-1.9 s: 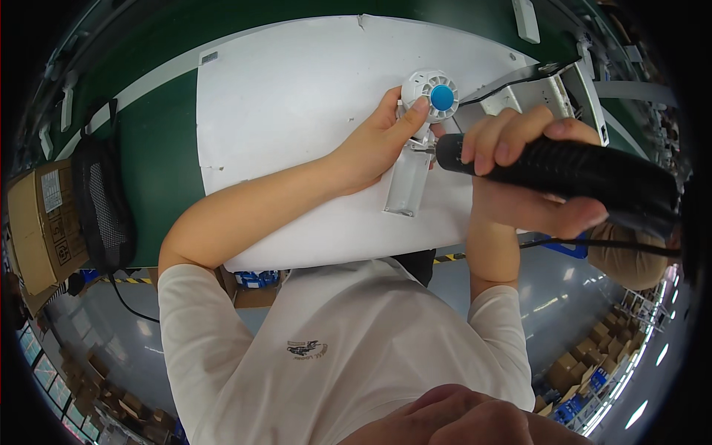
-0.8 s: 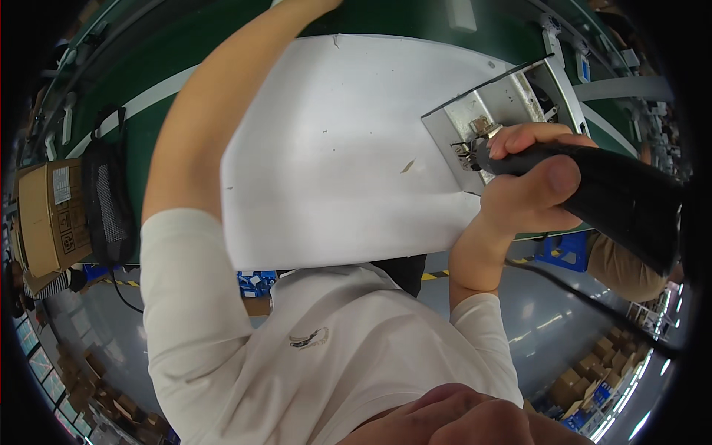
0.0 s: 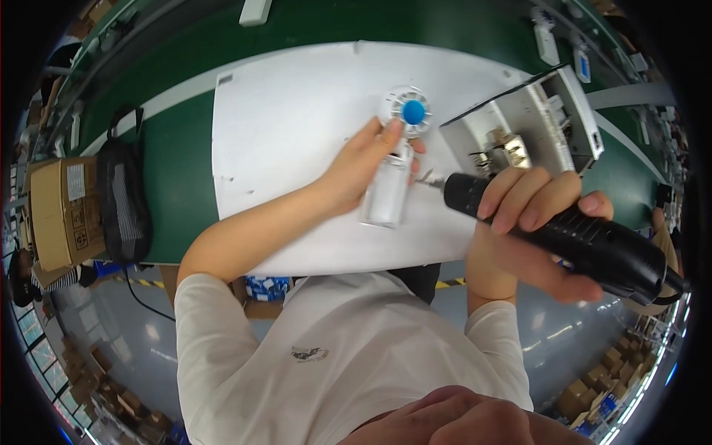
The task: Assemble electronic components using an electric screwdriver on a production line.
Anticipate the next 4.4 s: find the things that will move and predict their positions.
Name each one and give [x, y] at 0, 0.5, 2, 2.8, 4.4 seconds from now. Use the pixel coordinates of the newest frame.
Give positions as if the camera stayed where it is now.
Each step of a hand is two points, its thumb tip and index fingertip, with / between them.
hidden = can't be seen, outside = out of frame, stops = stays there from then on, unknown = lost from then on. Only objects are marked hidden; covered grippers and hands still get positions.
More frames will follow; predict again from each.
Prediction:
black electric screwdriver: [562, 231] [456, 154] [498, 137] [637, 366] [561, 196]
white handheld fan without battery: [396, 156] [410, 165] [402, 160] [310, 22] [254, 65]
left hand: [396, 113]/[404, 114] [395, 123]/[411, 129] [394, 119]/[414, 134] [327, 32]/[308, 3] [134, 205]/[124, 214]
right hand: [594, 310]/[592, 199] [550, 213]/[499, 118] [512, 164]/[458, 99] [649, 358]/[648, 350] [435, 379]/[435, 383]

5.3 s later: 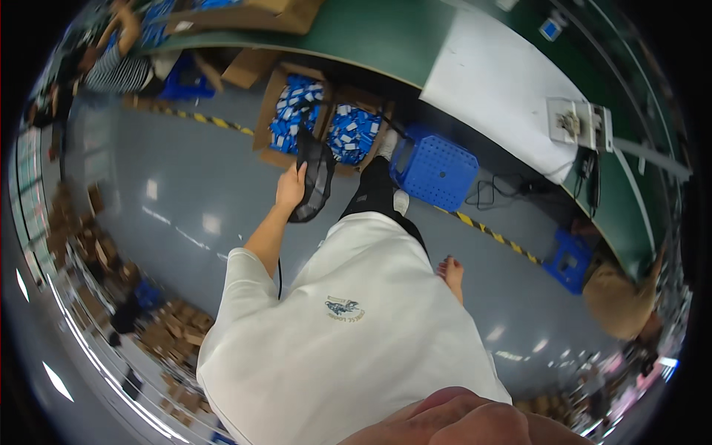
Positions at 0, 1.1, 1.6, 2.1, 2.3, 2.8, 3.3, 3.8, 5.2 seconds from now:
black mesh bag: [311, 176] [207, 210] [192, 149] [180, 135] [175, 131] [179, 108] [214, 119] [277, 148] [364, 31]
white handheld fan with blue battery: hidden hidden hidden hidden hidden [96, 65] [244, 250] hidden [474, 283]
left hand: [304, 168]/[301, 172] [197, 205]/[202, 212] [187, 152]/[190, 161] [173, 117]/[177, 125] [167, 114]/[170, 122] [164, 103]/[162, 108] [210, 116]/[208, 115] [282, 145]/[277, 142] [358, 28]/[344, 18]
right hand: [450, 257]/[445, 263] [319, 164]/[322, 172] [121, 33]/[123, 31] unknown

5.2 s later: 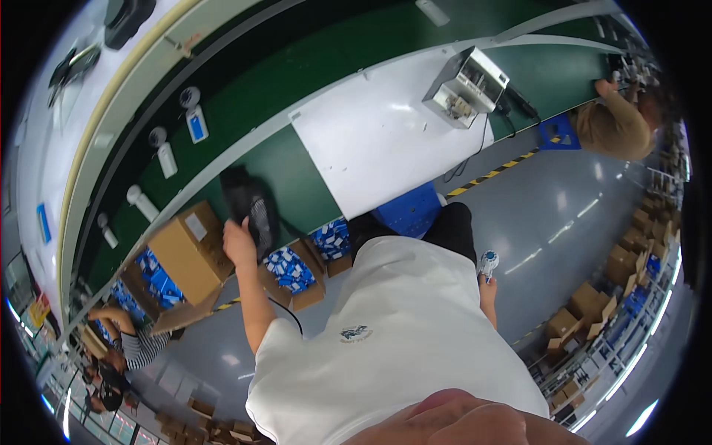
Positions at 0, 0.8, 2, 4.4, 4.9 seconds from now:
black electric screwdriver: [521, 105] [521, 105] [507, 100] [514, 160] [508, 125]
white handheld fan with blue battery: [487, 267] [412, 116] [413, 135] [467, 181] [412, 132]
left hand: [247, 223]/[231, 225] [400, 118]/[401, 112] [413, 131]/[408, 108] [477, 176]/[480, 167] [424, 118]/[415, 104]
right hand: [481, 274]/[483, 276] [508, 117]/[499, 121] [497, 97]/[504, 89] [518, 177]/[521, 154] [537, 149]/[521, 128]

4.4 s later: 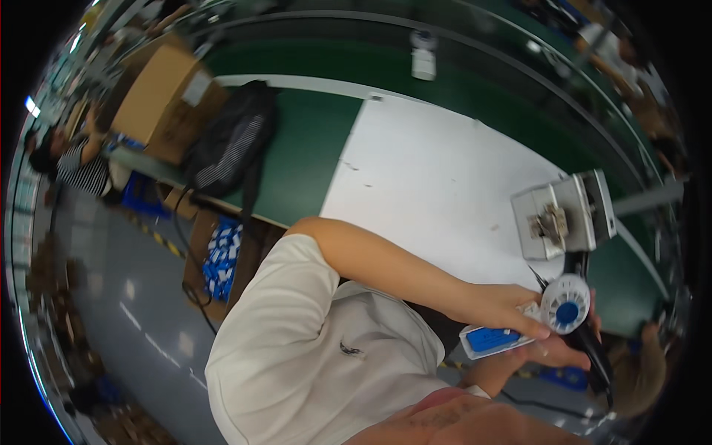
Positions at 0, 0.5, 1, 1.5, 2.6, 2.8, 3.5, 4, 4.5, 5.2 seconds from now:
black electric screwdriver: [584, 339] [611, 276] [613, 258] [583, 246] [568, 213] [569, 209] [575, 231] [569, 205] [570, 200] [607, 328]
white handheld fan with blue battery: [530, 322] [497, 210] [487, 216] [486, 221] [483, 222] [483, 220] [488, 225] [486, 224] [469, 234] [462, 168]
left hand: [537, 329]/[542, 323] [507, 216]/[505, 199] [495, 226]/[501, 206] [493, 228]/[500, 208] [490, 227]/[496, 207] [488, 229]/[496, 204] [491, 230]/[499, 202] [492, 230]/[498, 203] [480, 229]/[487, 220] [472, 160]/[473, 150]
right hand: [579, 364]/[598, 332] [625, 329]/[629, 282] [637, 306]/[637, 241] [610, 292]/[611, 230] [587, 241]/[571, 197] [589, 236]/[574, 194] [600, 272]/[597, 220] [584, 242]/[571, 189] [525, 193]/[536, 177] [595, 331]/[600, 297]

